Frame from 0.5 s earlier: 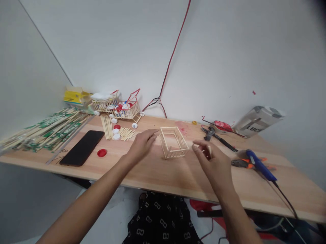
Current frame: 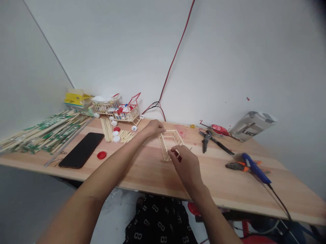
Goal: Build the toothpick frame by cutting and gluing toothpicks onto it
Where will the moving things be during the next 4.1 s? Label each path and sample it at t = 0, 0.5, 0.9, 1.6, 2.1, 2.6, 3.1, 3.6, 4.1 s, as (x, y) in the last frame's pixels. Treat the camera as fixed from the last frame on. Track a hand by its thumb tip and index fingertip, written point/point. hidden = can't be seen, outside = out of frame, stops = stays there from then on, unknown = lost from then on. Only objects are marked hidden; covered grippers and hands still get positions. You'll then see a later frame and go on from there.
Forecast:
rectangular wooden stick frame: (171, 144) (172, 138) (173, 141) (177, 145) stops
long wooden stick: (178, 154) (198, 146) (201, 138) (195, 130) (202, 133) (199, 134) stops
short wooden stick: hidden hidden hidden hidden (162, 162) (180, 160) (184, 160) (186, 159) (187, 159)
left hand: (164, 131)/(162, 133) (161, 133)/(157, 136) (168, 147)/(163, 149) (190, 159)/(184, 161) (165, 164)/(164, 161) (181, 161)/(183, 161) (185, 160)/(187, 161) (187, 161)/(190, 164) (188, 162)/(192, 163)
right hand: (171, 151)/(171, 154) (190, 145)/(189, 146) (195, 139)/(193, 141) (190, 131)/(189, 133) (193, 133)/(192, 132) stops

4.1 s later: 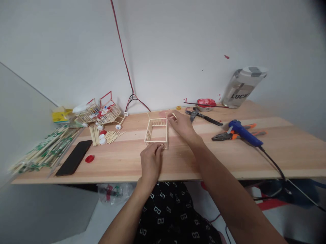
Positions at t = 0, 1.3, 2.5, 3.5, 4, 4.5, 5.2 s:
long wooden stick: (174, 115) (174, 116) (174, 115) (178, 127) (173, 150) (170, 170) (168, 167)
short wooden stick: (161, 144) hidden hidden (161, 144) (166, 162) (165, 180) (165, 181)
left hand: (163, 147)/(167, 147) (166, 145)/(168, 146) (166, 144)/(168, 146) (164, 145)/(165, 149) (167, 158)/(169, 162) (169, 173)/(170, 181) (170, 175)/(171, 183)
right hand: (170, 118)/(168, 117) (170, 119)/(167, 117) (170, 118)/(167, 117) (174, 108)/(169, 120) (168, 130)/(166, 144) (165, 141)/(164, 156) (164, 163)/(170, 171)

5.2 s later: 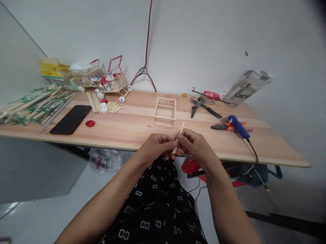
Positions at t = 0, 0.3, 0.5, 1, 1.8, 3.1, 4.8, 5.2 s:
long wooden stick: (179, 138) (182, 138) (181, 138) (182, 138) (184, 138) (185, 139) (157, 129) (160, 131)
short wooden stick: (174, 148) (176, 150) (175, 150) (176, 149) (177, 148) (178, 150) (152, 140) hidden
left hand: (180, 143)/(179, 151) (182, 145)/(182, 152) (182, 145)/(181, 151) (181, 146)/(182, 152) (182, 147)/(183, 151) (183, 147)/(183, 153) (156, 138)/(155, 143) (159, 140)/(158, 144)
right hand: (176, 133)/(178, 142) (178, 138)/(181, 144) (178, 137)/(182, 145) (179, 137)/(180, 144) (180, 137)/(181, 144) (181, 141)/(184, 147) (192, 104)/(196, 102) (236, 129)/(241, 129)

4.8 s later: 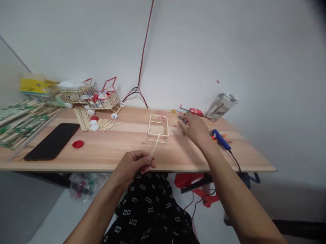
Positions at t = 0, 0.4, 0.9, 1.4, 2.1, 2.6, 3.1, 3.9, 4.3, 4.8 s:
long wooden stick: (154, 148) (157, 149) (157, 149) (158, 150) (158, 150) (157, 150) (159, 143) (171, 153) (171, 154) (174, 154)
short wooden stick: (150, 160) hidden hidden hidden hidden hidden (154, 154) (166, 160) (166, 161) (168, 161)
blue hot glue gun: (221, 140) (220, 137) (241, 137) (228, 138) stops
black cutting pliers: (183, 120) (183, 120) (183, 120) (183, 120) (183, 120) (184, 122) (193, 138) (186, 175) (184, 174) (186, 172)
left hand: (154, 158)/(153, 162) (157, 159)/(155, 162) (156, 160)/(155, 165) (157, 160)/(155, 163) (157, 160)/(155, 165) (155, 161)/(154, 167) (156, 153)/(156, 157) (169, 164)/(168, 169) (168, 165)/(168, 168) (171, 165)/(171, 168)
right hand: (184, 122)/(186, 120) (221, 142)/(224, 141) (242, 144)/(242, 140) (232, 144)/(232, 141) (181, 125)/(191, 119) (183, 130)/(188, 125) (193, 144)/(191, 151) (191, 180)/(186, 183) (187, 179)/(189, 188) (189, 179)/(190, 184)

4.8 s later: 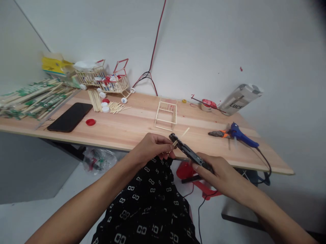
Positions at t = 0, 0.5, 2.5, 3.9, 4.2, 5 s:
long wooden stick: (179, 139) (189, 139) (200, 140) (196, 134) (196, 136) (196, 140)
short wooden stick: (173, 145) (182, 146) (193, 144) (189, 139) (190, 140) (190, 142)
black cutting pliers: (191, 153) (202, 152) (212, 149) (207, 140) (208, 140) (210, 145)
left hand: (175, 149)/(176, 151) (184, 149)/(185, 151) (194, 149)/(194, 152) (189, 142)/(190, 145) (191, 144)/(192, 146) (190, 146)/(191, 148)
right hand: (193, 163)/(193, 169) (199, 165)/(200, 170) (207, 164)/(202, 169) (202, 157)/(205, 157) (204, 157)/(200, 158) (208, 161)/(198, 160)

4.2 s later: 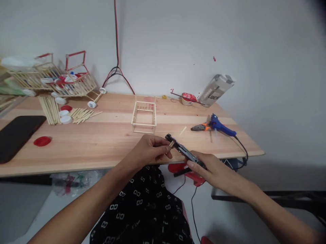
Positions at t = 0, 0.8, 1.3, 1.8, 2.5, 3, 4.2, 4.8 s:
long wooden stick: (177, 139) (176, 144) (178, 144) (179, 146) (178, 144) (176, 146) (177, 146) (179, 148)
short wooden stick: (171, 145) (171, 148) (172, 149) (173, 151) (173, 149) (171, 151) stops
black cutting pliers: (185, 152) (187, 155) (189, 156) (190, 158) (189, 156) (190, 158) (188, 158) (191, 161)
left hand: (172, 149)/(174, 151) (172, 153)/(173, 154) (174, 154)/(175, 155) (175, 156)/(176, 158) (177, 153)/(175, 156) (174, 155)/(173, 159) stops
right hand: (187, 163)/(183, 163) (191, 167)/(182, 164) (193, 168)/(186, 169) (195, 170)/(189, 174) (191, 167)/(187, 170) (195, 167)/(192, 176) (193, 170)/(190, 175) (197, 169)/(195, 181)

